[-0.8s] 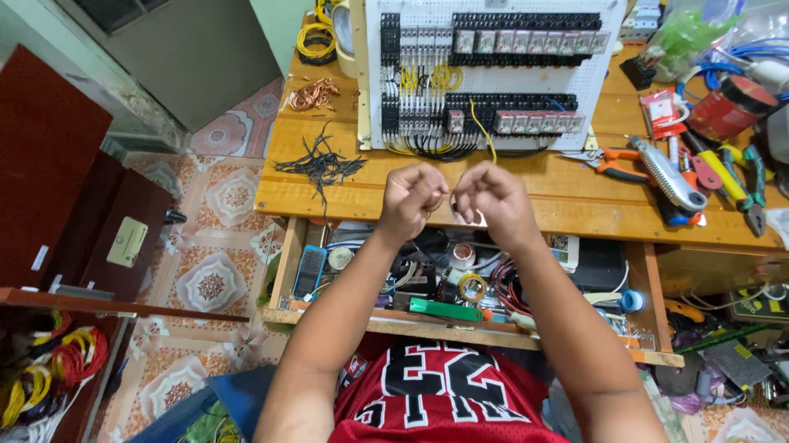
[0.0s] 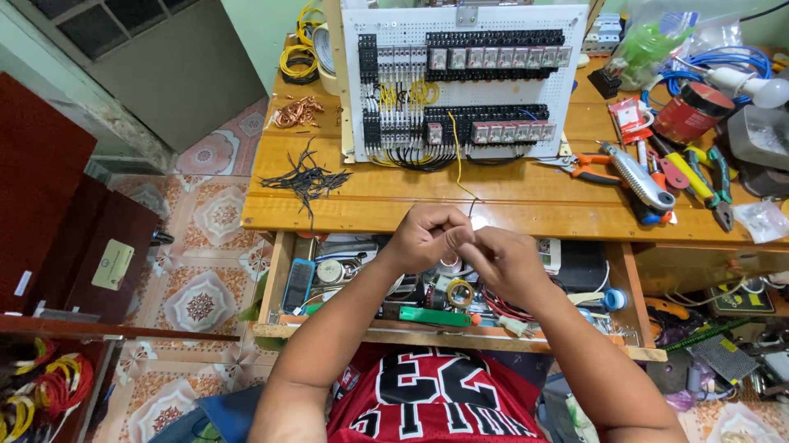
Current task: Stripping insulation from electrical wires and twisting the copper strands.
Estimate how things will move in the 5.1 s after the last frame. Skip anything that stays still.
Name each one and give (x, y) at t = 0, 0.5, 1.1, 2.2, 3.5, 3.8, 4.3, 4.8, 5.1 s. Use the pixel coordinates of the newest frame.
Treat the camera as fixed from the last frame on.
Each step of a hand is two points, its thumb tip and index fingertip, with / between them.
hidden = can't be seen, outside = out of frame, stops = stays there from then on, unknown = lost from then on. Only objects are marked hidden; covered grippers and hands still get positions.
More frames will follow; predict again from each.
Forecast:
thin yellow wire with exposed copper: (471, 209) (491, 304) (450, 222) (455, 191) (446, 210) (452, 215) (456, 210) (452, 197) (456, 193)
left hand: (477, 231)/(473, 241) (492, 298)/(489, 296) (459, 204)/(445, 229) (426, 179)/(413, 203) (445, 207)/(447, 220) (459, 215)/(456, 227) (475, 223)/(444, 225) (446, 186)/(424, 212) (442, 189)/(418, 212)
right hand: (459, 247)/(473, 256) (495, 310)/(527, 316) (452, 215)/(458, 237) (484, 174)/(483, 193) (450, 204)/(450, 224) (456, 209)/(463, 222) (459, 202)/(468, 223) (474, 188)/(484, 209) (485, 188)/(491, 208)

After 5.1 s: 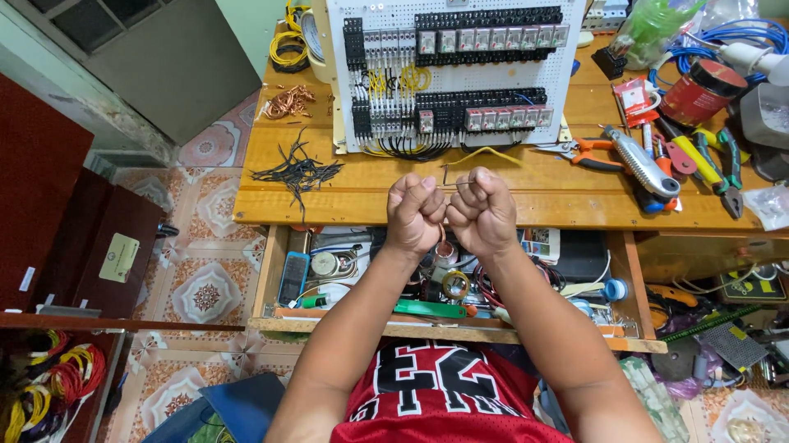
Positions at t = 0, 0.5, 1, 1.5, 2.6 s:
left hand: (434, 179)/(410, 204) (449, 171)/(453, 182) (435, 182)/(449, 187) (444, 185)/(444, 196) (443, 187)/(420, 212)
right hand: (478, 178)/(485, 198) (444, 194)/(444, 188) (456, 179)/(450, 177) (455, 191)/(452, 189) (463, 196)/(471, 205)

